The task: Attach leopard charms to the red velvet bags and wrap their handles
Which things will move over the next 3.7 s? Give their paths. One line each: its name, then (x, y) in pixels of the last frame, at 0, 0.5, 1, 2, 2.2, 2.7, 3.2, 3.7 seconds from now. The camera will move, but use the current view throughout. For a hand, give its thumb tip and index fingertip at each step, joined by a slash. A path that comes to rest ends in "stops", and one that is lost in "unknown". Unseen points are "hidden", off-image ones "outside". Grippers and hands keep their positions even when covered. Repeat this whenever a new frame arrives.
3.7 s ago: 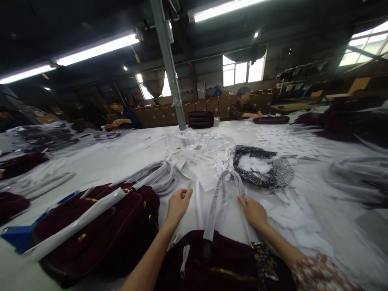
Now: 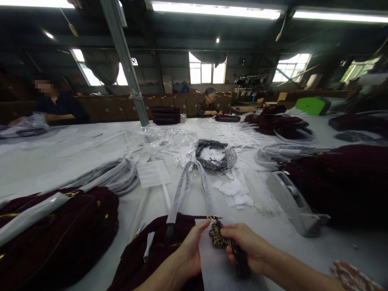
leopard charm with strap: (217, 234) (219, 239) (219, 243) outside (229, 287) hidden hidden hidden
white wrapping sheet: (218, 263) (228, 256) (235, 261) outside outside (214, 277) (210, 280) (215, 284)
left hand: (213, 222)/(227, 229) (219, 228)/(226, 233) (225, 232)/(229, 230) (229, 240)/(226, 241) (228, 242)/(226, 241) (221, 244)/(223, 244) (212, 248)/(210, 244) (205, 247)/(210, 251)
right hand: (221, 230)/(219, 231) (234, 269)/(228, 265) (243, 244)/(237, 238) outside (255, 257)/(249, 265) (213, 234)/(217, 241) (215, 237)/(217, 244) (210, 236)/(216, 247)

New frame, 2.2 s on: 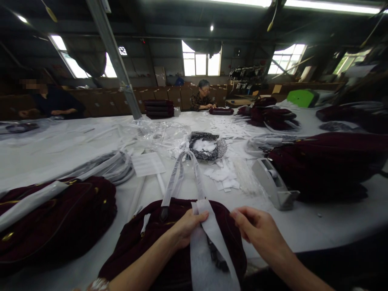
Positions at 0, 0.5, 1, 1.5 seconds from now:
white wrapping sheet: (210, 249) (198, 238) (196, 242) (200, 244)
left hand: (212, 214)/(212, 215) (206, 215)/(208, 217) (199, 221)/(198, 219) (194, 222)/(199, 225)
right hand: (231, 222)/(227, 229) (201, 211)/(204, 216) (203, 214)/(204, 219) (199, 214)/(203, 221)

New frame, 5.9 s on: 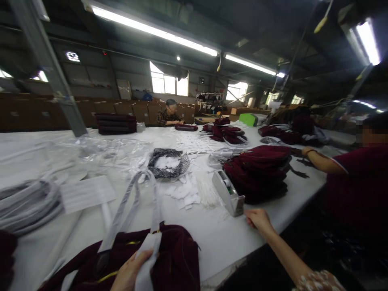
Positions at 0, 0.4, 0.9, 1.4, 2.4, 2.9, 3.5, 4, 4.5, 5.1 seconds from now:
white wrapping sheet: (147, 263) (152, 283) (156, 289) (155, 290) (142, 290) outside outside outside outside outside
piece of clear tape: (244, 213) (187, 237) (152, 240) (150, 243) hidden hidden hidden hidden hidden hidden
right hand: (246, 213)/(250, 221) (185, 230)/(189, 239) (156, 242)/(161, 252) (153, 243)/(163, 244) (154, 243)/(157, 252) (149, 265)/(153, 282) (149, 270)/(150, 269) (140, 288)/(142, 288) (147, 288)/outside outside

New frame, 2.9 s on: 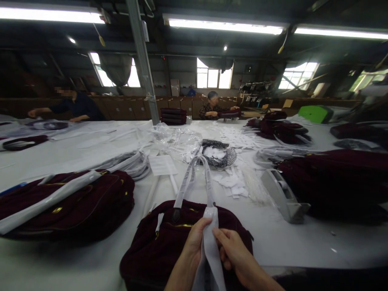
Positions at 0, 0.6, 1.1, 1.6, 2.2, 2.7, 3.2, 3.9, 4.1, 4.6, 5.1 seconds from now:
white wrapping sheet: (210, 251) (207, 252) (205, 261) (205, 271) (211, 272) (211, 272) (203, 264) (200, 264) (199, 263) (201, 264) (205, 265)
left hand: (211, 218)/(213, 223) (211, 228)/(211, 231) (206, 232)/(208, 242) (204, 256)/(205, 240) (202, 260)/(210, 247) (203, 263)/(210, 250) (202, 269)/(202, 255) (198, 265)/(194, 248) (195, 269)/(191, 252) (195, 273)/(193, 259) (200, 283)/(199, 265)
right hand: (211, 226)/(213, 240) (209, 231)/(208, 230) (206, 239)/(205, 240) (208, 242)/(206, 244) (206, 244)/(210, 253) (203, 238)/(208, 247) (203, 232)/(207, 244) (201, 235)/(205, 246) (200, 235)/(204, 248) (202, 238)/(201, 250) (203, 261)/(204, 261)

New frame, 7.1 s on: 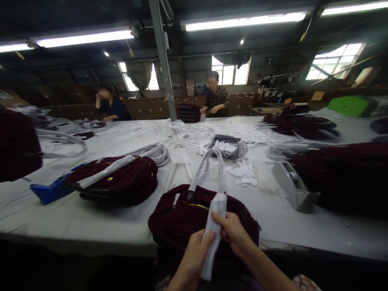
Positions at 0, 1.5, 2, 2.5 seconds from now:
piece of clear tape: hidden (304, 186) (314, 203) (311, 221)
right hand: (212, 212)/(217, 221) (306, 186)/(308, 190) (315, 202)/(314, 206) (307, 220)/(307, 225)

